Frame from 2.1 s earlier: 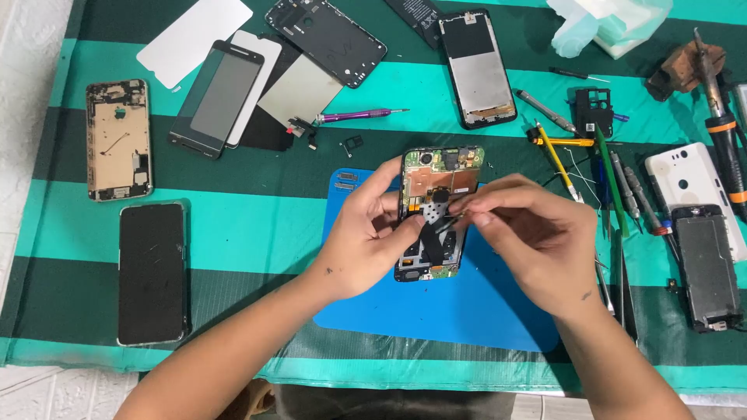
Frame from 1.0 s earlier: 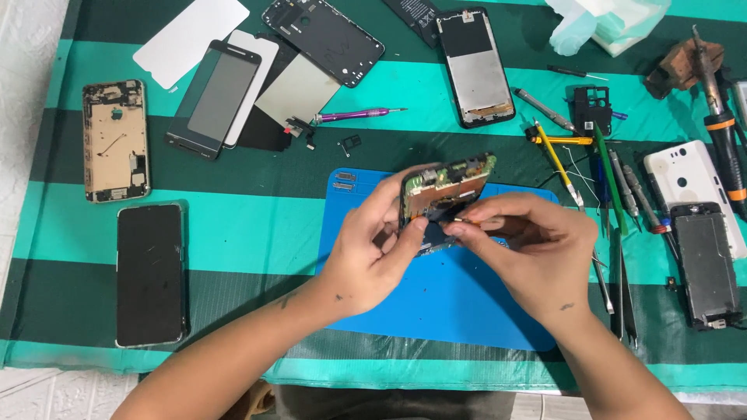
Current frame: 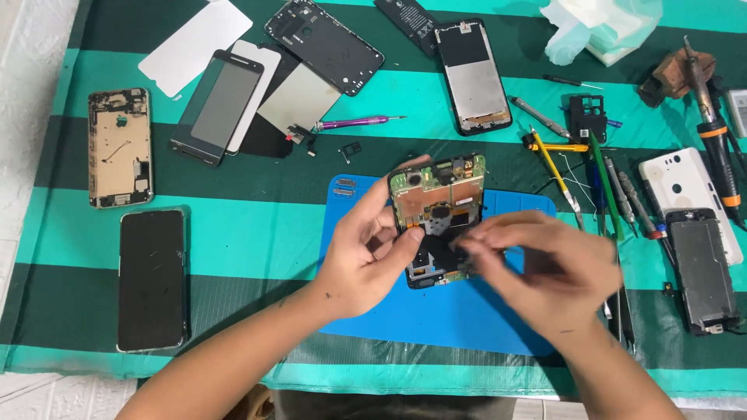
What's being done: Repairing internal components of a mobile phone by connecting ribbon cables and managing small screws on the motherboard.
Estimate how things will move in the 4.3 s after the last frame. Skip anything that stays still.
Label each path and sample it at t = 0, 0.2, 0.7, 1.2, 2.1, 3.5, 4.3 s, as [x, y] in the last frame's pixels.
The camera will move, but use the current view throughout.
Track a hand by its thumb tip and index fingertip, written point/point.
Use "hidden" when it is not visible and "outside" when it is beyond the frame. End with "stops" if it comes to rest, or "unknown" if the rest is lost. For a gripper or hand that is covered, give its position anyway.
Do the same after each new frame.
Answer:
opened phone with exposed motherboard: [440, 220] [436, 222] [436, 222] [441, 229] [442, 230] [443, 241] [441, 242]
orange ribbon cable: [495, 229] [522, 219] [463, 233] [436, 241] [433, 247] [432, 254] [430, 255]
left hand: [421, 229]/[421, 162] [418, 226]/[407, 150] [419, 224]/[405, 146] [424, 233]/[424, 158] [427, 236]/[435, 180] [425, 248]/[429, 186] [425, 249]/[430, 186]
right hand: [468, 247]/[492, 242] [537, 204]/[545, 212] [466, 245]/[480, 229] [450, 264]/[449, 245] [449, 264]/[446, 245] [442, 271]/[444, 257] [441, 273]/[441, 256]

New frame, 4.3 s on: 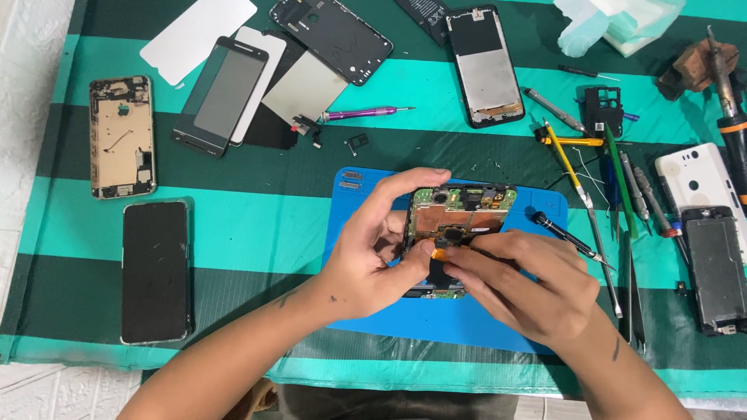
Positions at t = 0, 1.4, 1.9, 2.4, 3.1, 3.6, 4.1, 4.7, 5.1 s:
opened phone with exposed motherboard: [452, 239] [442, 234] [440, 230] [439, 229] [441, 227] [441, 224] [441, 222] [442, 231] [443, 233]
orange ribbon cable: [440, 252] [448, 234] [446, 230] [446, 230] [448, 229] [443, 228] [444, 245] [442, 257] [446, 255]
left hand: [435, 246]/[442, 181] [438, 235]/[430, 154] [434, 231]/[425, 152] [438, 234]/[422, 149] [438, 231]/[422, 152] [431, 224]/[425, 151] [429, 228]/[424, 166] [426, 239]/[421, 177] [428, 242]/[425, 175]
right hand: [451, 271]/[451, 254] [491, 237]/[485, 223] [476, 236]/[476, 226] [478, 236]/[475, 218] [479, 233]/[482, 222] [478, 250]/[472, 238] [451, 295]/[446, 280] [444, 305]/[447, 294] [460, 292]/[462, 288]

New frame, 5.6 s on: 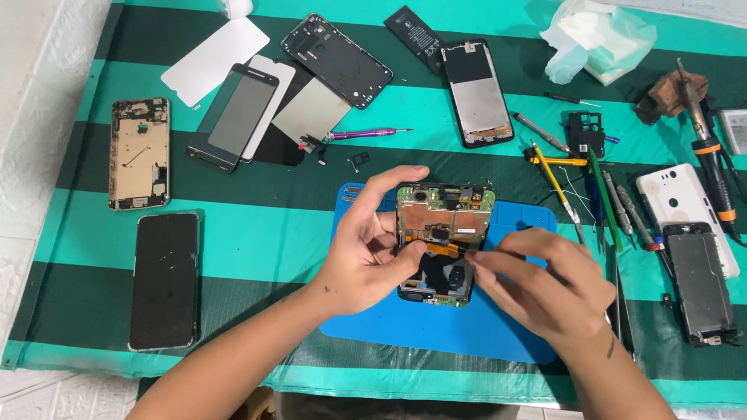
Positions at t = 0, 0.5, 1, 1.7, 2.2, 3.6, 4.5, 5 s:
opened phone with exposed motherboard: [441, 241] [436, 239] [438, 238] [438, 230] [452, 235] [291, 112] [302, 115] [308, 117]
orange ribbon cable: [442, 249] [438, 243] [438, 242] [439, 236] hidden [284, 106] [303, 117] [309, 120]
left hand: [427, 244]/[422, 175] [424, 231]/[422, 167] [422, 232]/[420, 166] [425, 235]/[424, 181] [431, 286]/[447, 294] [279, 116]/[260, 83] [295, 125]/[273, 93] [294, 133]/[276, 97]
right hand: [473, 263]/[486, 254] [476, 250]/[474, 242] [473, 246]/[475, 237] [470, 245]/[485, 221] [479, 288]/[484, 281] [458, 218]/[451, 202] [369, 207]/[356, 161] [372, 200]/[371, 180]

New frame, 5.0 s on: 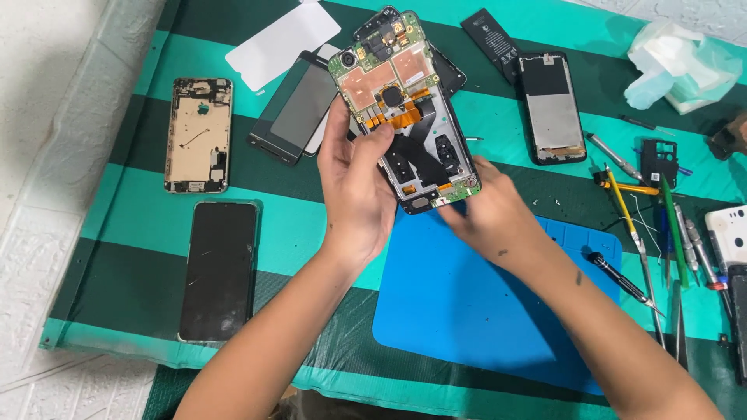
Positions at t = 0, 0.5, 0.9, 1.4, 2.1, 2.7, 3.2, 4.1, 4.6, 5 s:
opened phone with exposed motherboard: [404, 113] [432, 139] [474, 180] [490, 182] [503, 179] [506, 178] [504, 180] [500, 177] [452, 136] [417, 120]
orange ribbon cable: [404, 117] [430, 135] [473, 171] [493, 171] [505, 174] [508, 178] [505, 178] [502, 171] [447, 131] [406, 118]
narrow metal bracket: hidden [521, 219] [529, 259] [519, 260] [501, 260] [496, 260] [493, 260] [491, 283] stops
left hand: [389, 129]/[371, 89] [415, 147]/[402, 100] [467, 198]/[441, 132] [488, 228]/[452, 131] [499, 239]/[468, 126] [501, 238]/[477, 124] [494, 238]/[470, 124] [505, 250]/[461, 124] [467, 200]/[404, 100] [424, 171]/[365, 83]
right hand: [435, 203]/[438, 182] [531, 229]/[533, 225] [526, 273]/[532, 259] [520, 274]/[525, 263] [508, 273]/[513, 260] [502, 272]/[509, 261] [501, 272]/[508, 263] [506, 271]/[514, 256] [609, 206]/[605, 200] [543, 247]/[544, 229]

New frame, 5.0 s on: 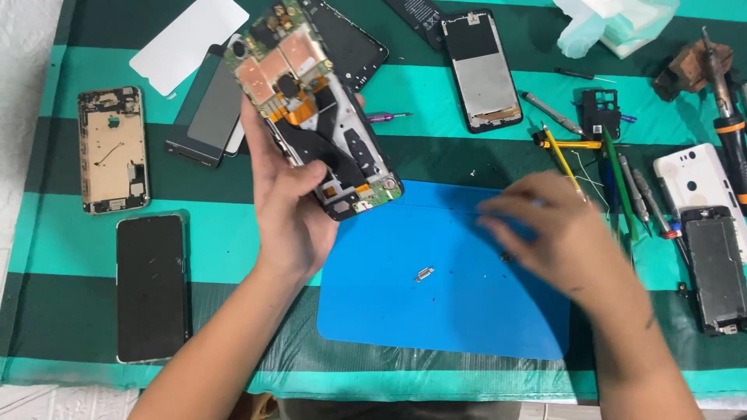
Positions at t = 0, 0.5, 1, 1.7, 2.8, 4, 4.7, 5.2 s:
opened phone with exposed motherboard: [314, 111] [330, 120] [380, 157] [385, 199] [394, 208] [395, 205] [404, 218] [403, 216]
orange ribbon cable: [301, 111] [324, 125] [386, 162] [386, 194] [397, 204] [401, 201] [408, 209] [408, 206]
small silver metal plate: [507, 257] [507, 257] [507, 257] [507, 257] [507, 257] [479, 258] [461, 269] [460, 282]
left hand: [320, 166]/[258, 77] [331, 172]/[270, 91] [377, 189]/[345, 110] [379, 169]/[356, 109] [393, 179]/[376, 133] [395, 180]/[382, 128] [401, 190]/[393, 138] [401, 190]/[388, 131]
right hand: [485, 224]/[484, 206] [424, 283]/[421, 274] [426, 285]/[425, 276] [427, 282]/[430, 278] [543, 256]/[542, 238] [489, 264]/[481, 254] [477, 277]/[468, 267] [478, 295]/[473, 290]

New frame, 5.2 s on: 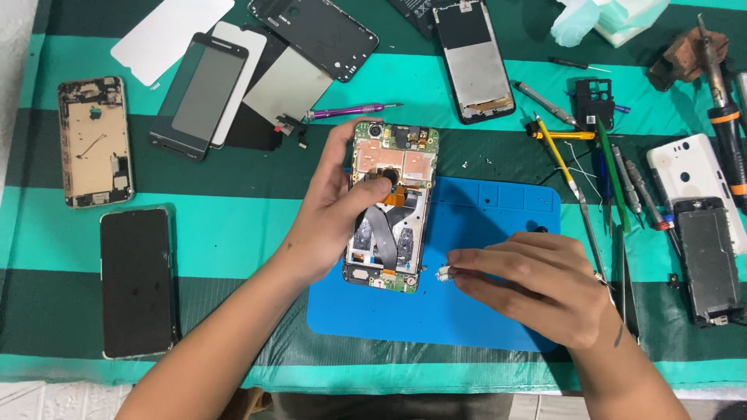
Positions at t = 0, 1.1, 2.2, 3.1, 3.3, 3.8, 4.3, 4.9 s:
opened phone with exposed motherboard: [390, 207] [387, 198] [387, 187] [411, 180] [416, 183] [411, 179] stops
orange ribbon cable: [394, 197] [392, 192] [388, 173] [411, 172] [414, 176] [413, 169] stops
narrow metal bracket: [423, 267] [423, 267] [437, 245] [434, 254] [435, 258] [436, 251] [433, 256] [430, 259]
left hand: [386, 180]/[374, 120] [384, 179]/[367, 117] [378, 180]/[357, 121] [407, 229]/[367, 107] [415, 239]/[371, 107] [413, 236]/[368, 102] stops
right hand: [463, 286]/[458, 281] [479, 245]/[476, 224] [448, 264]/[452, 256] [455, 266]/[445, 262] [456, 258]/[444, 260] [453, 265]/[453, 257] [448, 271]/[450, 262] [448, 273]/[446, 266]

